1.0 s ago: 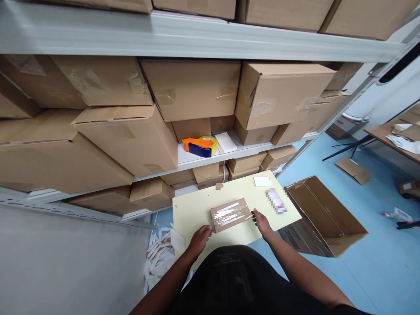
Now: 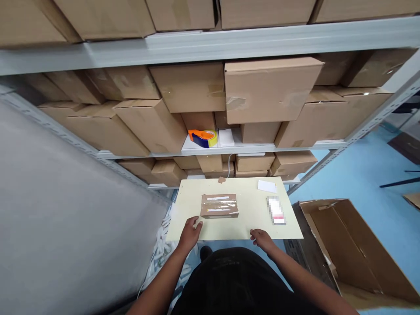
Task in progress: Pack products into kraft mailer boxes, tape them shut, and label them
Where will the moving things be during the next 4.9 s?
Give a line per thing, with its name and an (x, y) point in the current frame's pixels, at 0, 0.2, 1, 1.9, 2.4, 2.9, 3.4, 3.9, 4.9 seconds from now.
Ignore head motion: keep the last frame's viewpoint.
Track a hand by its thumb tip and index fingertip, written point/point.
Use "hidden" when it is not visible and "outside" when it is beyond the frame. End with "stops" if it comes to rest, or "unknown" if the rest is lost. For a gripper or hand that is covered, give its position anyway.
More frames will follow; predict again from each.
white label sheet: (266, 186) (266, 186) (266, 186) (266, 186) (267, 185) (260, 175) (254, 180) (249, 184) (240, 181)
left hand: (200, 222)/(199, 219) (195, 224)/(195, 221) (225, 202)/(228, 202) (265, 187)/(266, 188) (264, 185)/(265, 186) (260, 176)/(259, 174) (255, 169)/(254, 170) (243, 179)/(243, 180) (218, 180)/(217, 183)
right hand: (250, 229)/(251, 237) (244, 223)/(244, 230) (243, 221)/(243, 228) (270, 207)/(267, 209) (269, 205)/(266, 208) (281, 190)/(278, 193) (261, 183)/(260, 179) (260, 185)/(258, 179) (237, 178)/(237, 180)

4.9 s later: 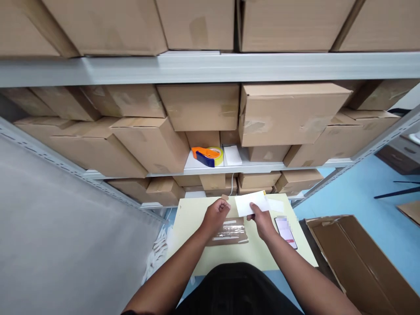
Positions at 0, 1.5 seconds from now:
white label sheet: (251, 204) (244, 216)
left hand: (230, 207)/(229, 210) (225, 217)/(225, 218)
right hand: (250, 203)/(250, 204) (241, 216)/(242, 216)

